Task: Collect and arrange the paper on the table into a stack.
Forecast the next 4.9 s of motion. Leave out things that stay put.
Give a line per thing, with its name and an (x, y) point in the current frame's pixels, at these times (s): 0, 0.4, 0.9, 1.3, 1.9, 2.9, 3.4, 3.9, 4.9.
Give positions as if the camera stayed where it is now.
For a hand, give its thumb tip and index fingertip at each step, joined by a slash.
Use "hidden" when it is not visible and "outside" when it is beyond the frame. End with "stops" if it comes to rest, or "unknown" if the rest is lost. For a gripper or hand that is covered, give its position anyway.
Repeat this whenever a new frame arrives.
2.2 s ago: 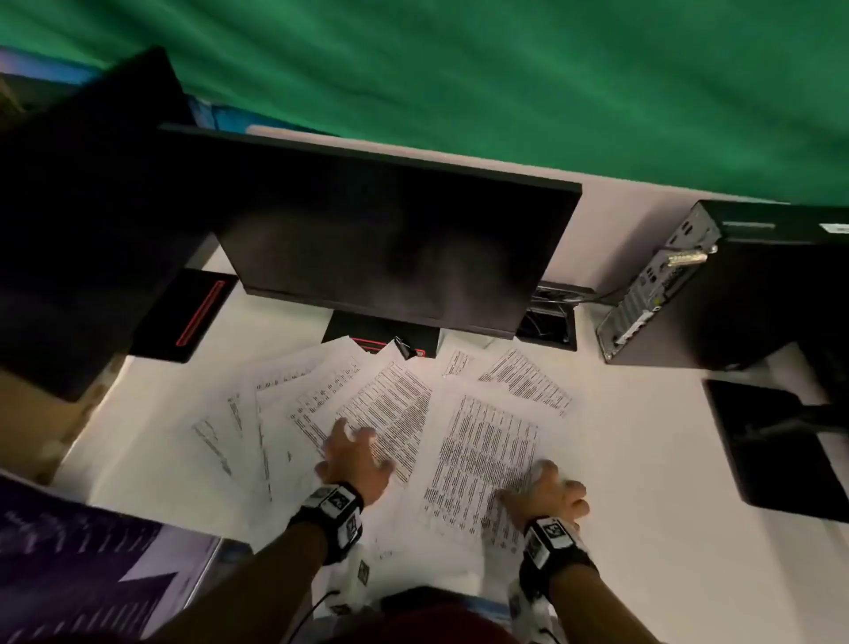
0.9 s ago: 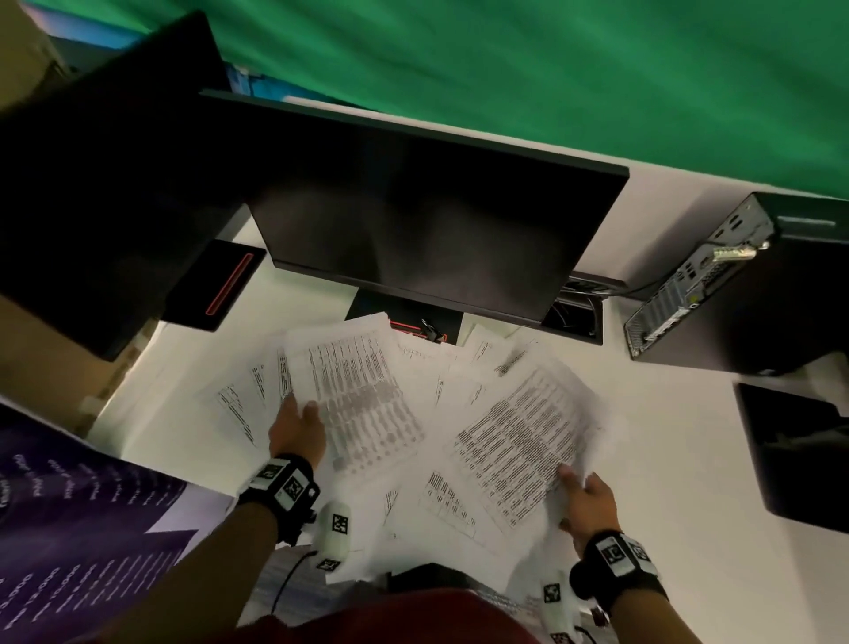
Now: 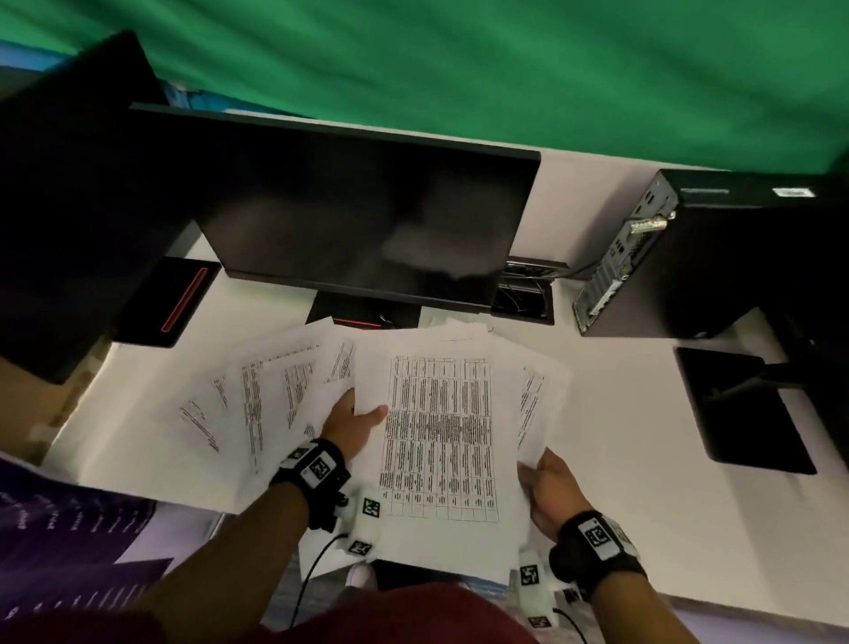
stack of printed sheets: (458, 436) (526, 420) (496, 443) (440, 436) (464, 446) (499, 454) (468, 482) (465, 476) (424, 401)
bunch of printed sheets: (438, 432) (409, 426) (378, 384) hidden hidden hidden hidden hidden hidden
left hand: (385, 410)/(378, 396) (360, 398)/(353, 382) (316, 357)/(312, 347) (391, 408)/(391, 394) (337, 427)/(304, 405) (337, 384)/(334, 394) (355, 430)/(344, 407) (395, 466)/(403, 457) (356, 407)/(354, 398)
right hand: (508, 469)/(501, 447) (531, 467)/(527, 449) (523, 475)/(513, 457) (486, 439)/(489, 447) (496, 488)/(507, 474) (512, 450)/(512, 453) (504, 499)/(507, 478) (496, 489)/(498, 463) (458, 416)/(458, 415)

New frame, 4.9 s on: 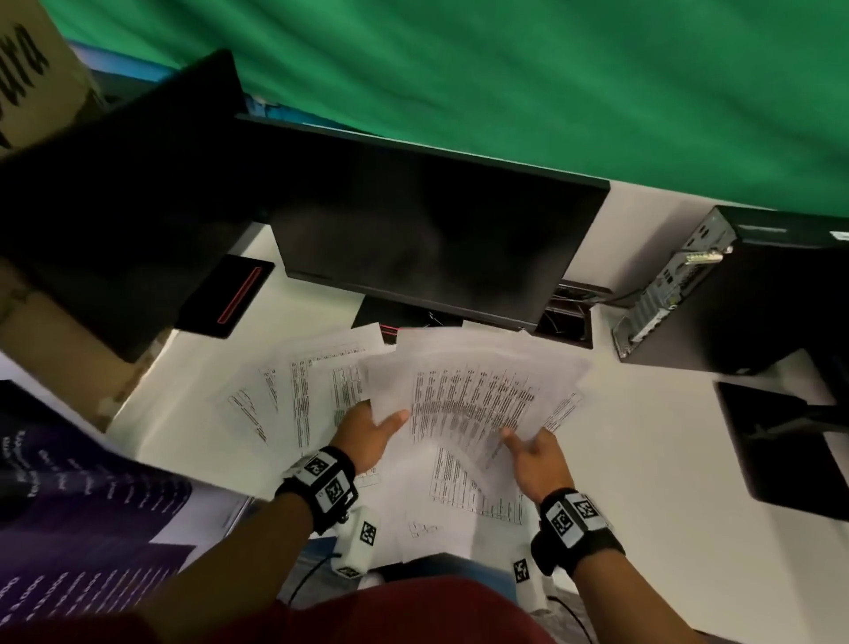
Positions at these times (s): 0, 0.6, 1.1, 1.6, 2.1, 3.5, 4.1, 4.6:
stack of printed sheets: (471, 409) (450, 457) (448, 458) (448, 463) (465, 420) (507, 436) (510, 407) (402, 440)
bunch of printed sheets: (261, 402) (259, 403) (273, 388) (255, 315) (368, 394) (359, 422) (353, 425) hidden
left hand: (407, 409)/(403, 400) (293, 427)/(219, 421) (278, 413)/(242, 389) (189, 335)/(193, 331) (316, 410)/(322, 400) (328, 454)/(323, 430) stops
right hand: (503, 427)/(500, 426) (488, 479)/(487, 485) (486, 480)/(483, 486) (477, 482)/(480, 488) (439, 462)/(429, 458) (549, 472)/(546, 469) (534, 460)/(534, 452) (448, 460)/(453, 462)

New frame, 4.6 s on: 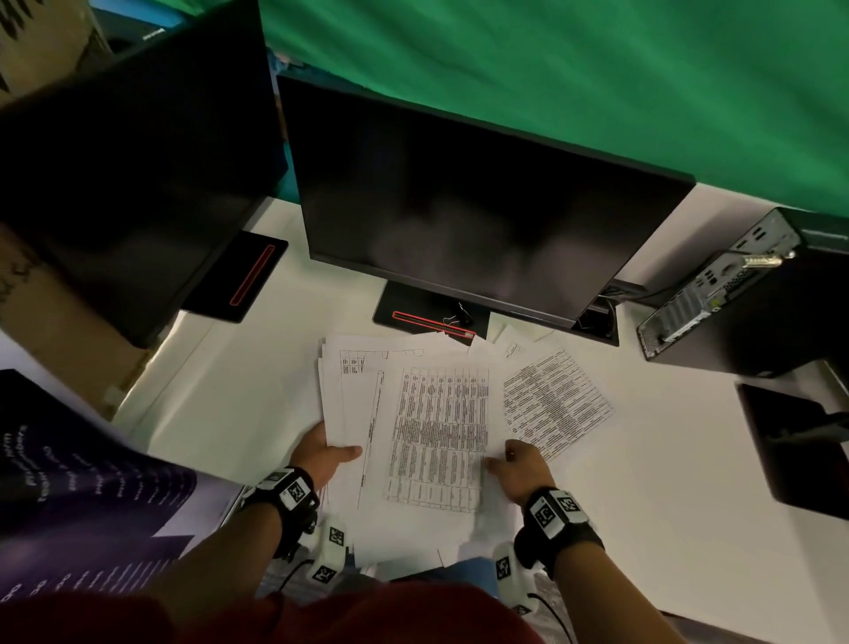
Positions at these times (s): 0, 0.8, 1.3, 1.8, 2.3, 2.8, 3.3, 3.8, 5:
stack of printed sheets: (438, 438) (411, 448) (467, 408) (601, 443) (623, 501) (622, 504) (628, 504) (645, 521) (605, 517)
bunch of printed sheets: (550, 401) (550, 401) (550, 401) (550, 401) (550, 401) (550, 401) (731, 414) (770, 462) hidden
left hand: (360, 454)/(356, 426) (365, 442)/(356, 401) (407, 409)/(403, 369) (530, 442)/(520, 418) (490, 441)/(492, 433) (501, 402)/(469, 368) (510, 362)/(517, 353) (532, 428)/(513, 395) (500, 439)/(429, 409)
right hand: (486, 460)/(490, 462) (450, 482)/(456, 463) (501, 450)/(503, 437) (607, 478)/(605, 477) (658, 532)/(658, 544) (659, 539)/(653, 550) (660, 543)/(662, 547) (658, 538)/(651, 537) (645, 531)/(656, 548)

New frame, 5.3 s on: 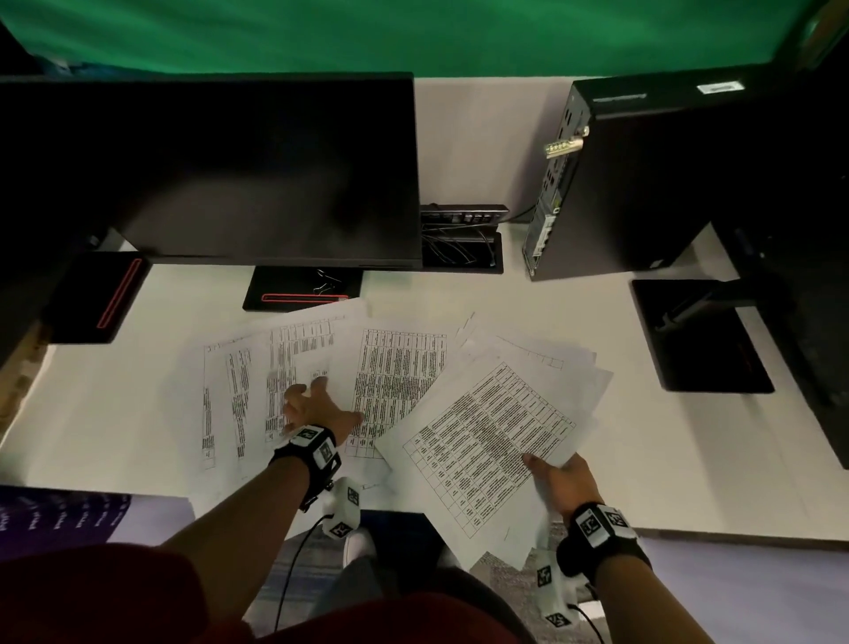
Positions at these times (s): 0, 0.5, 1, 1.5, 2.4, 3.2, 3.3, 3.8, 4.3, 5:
stack of printed sheets: (488, 446) (489, 446) (502, 459) (502, 437) (478, 425) (484, 429) (483, 428) (483, 429) (499, 437) (486, 441)
bunch of printed sheets: (391, 385) (376, 371) (420, 366) (406, 396) hidden hidden hidden hidden hidden hidden
bunch of printed sheets: hidden hidden hidden hidden (353, 387) (351, 422) (347, 421) (271, 381) (412, 410) hidden
left hand: (363, 419)/(324, 381) (316, 375)/(309, 368) (349, 347)/(334, 343) (374, 384)/(364, 365) (420, 408)/(409, 377) (330, 427)/(247, 410) (324, 428)/(248, 404) (209, 364)/(214, 348) (361, 380)/(346, 401) (406, 424)/(398, 422)
right hand: (523, 448)/(557, 465) (523, 447)/(560, 468) (526, 440)/(562, 448) (514, 464)/(536, 448) (523, 437)/(538, 437) (525, 455)/(539, 452) (523, 456)/(537, 451) (525, 460)/(537, 450) (534, 431)/(552, 442) (524, 437)/(542, 441)

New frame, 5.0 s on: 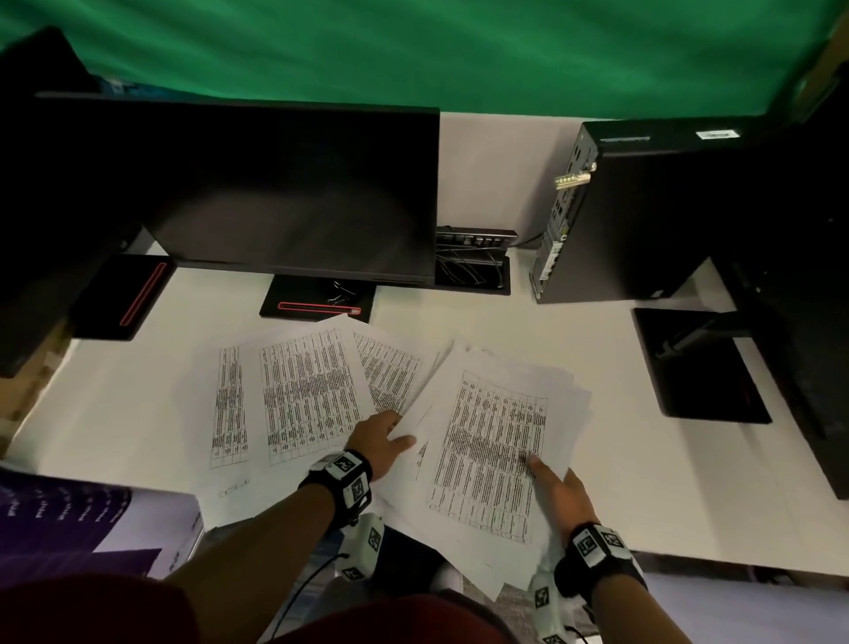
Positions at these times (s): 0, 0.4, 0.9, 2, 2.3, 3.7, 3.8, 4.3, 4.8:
stack of printed sheets: (488, 455) (490, 457) (491, 455) (491, 455) (491, 456) (479, 439) (480, 437) (479, 439) (477, 445)
bunch of printed sheets: (305, 394) (305, 394) (303, 398) (205, 338) (176, 253) hidden hidden hidden hidden
bunch of printed sheets: (391, 372) (391, 372) (391, 372) (391, 372) (391, 372) (348, 410) (354, 412) (347, 412) (325, 386)
left hand: (412, 433)/(404, 431) (392, 429)/(393, 436) (289, 436)/(201, 435) (138, 365)/(143, 354) (115, 305)/(112, 290) (317, 425)/(262, 407) (320, 427)/(263, 408) (282, 426)/(272, 403) (250, 394)/(242, 377)
right hand: (526, 452)/(542, 458) (522, 476)/(538, 462) stops

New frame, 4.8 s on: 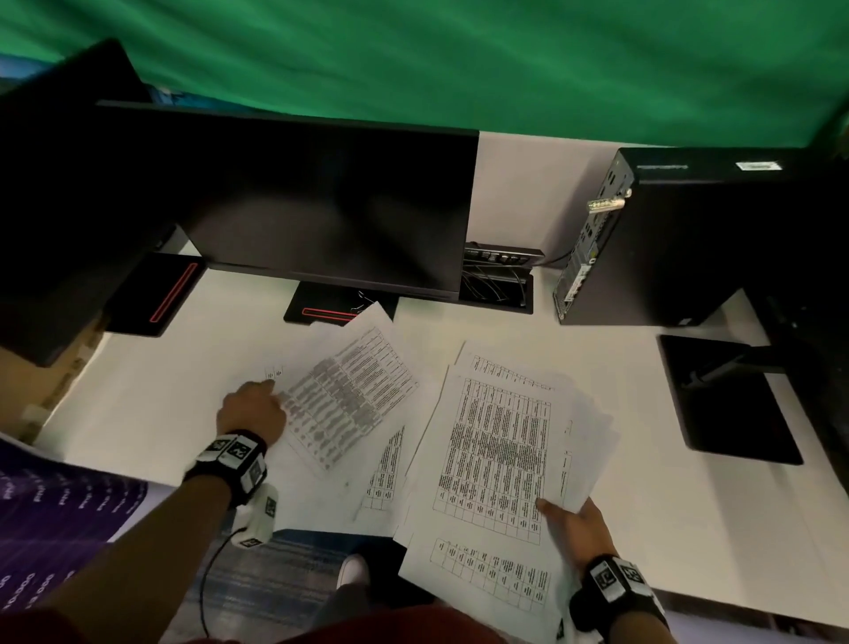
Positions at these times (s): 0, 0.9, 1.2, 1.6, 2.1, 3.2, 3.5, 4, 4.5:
stack of printed sheets: (494, 465) (489, 486) (488, 484) (501, 483) (503, 481) (506, 488) (488, 472) (488, 465) (499, 465)
bunch of printed sheets: (345, 394) (457, 463) hidden hidden hidden hidden hidden hidden hidden
bunch of printed sheets: hidden (355, 421) (355, 421) (355, 421) (361, 436) (459, 432) (471, 439) (472, 429) hidden
loose printed sheets: (281, 385) (309, 411) stops
left hand: (272, 399)/(265, 381) (371, 449)/(379, 420) (405, 440)/(400, 433) (426, 444)/(425, 435) (331, 445)/(277, 428) (401, 426)/(400, 401) (378, 421)/(389, 404) (407, 450)/(399, 413) (411, 426)/(389, 400)
right hand: (536, 502)/(550, 486) (545, 500)/(548, 482) (542, 503)/(559, 486) (542, 503)/(559, 487) (541, 495)/(573, 489) (543, 488)/(576, 493) (547, 495)/(563, 491) (544, 493)/(565, 492) (531, 489)/(554, 482)

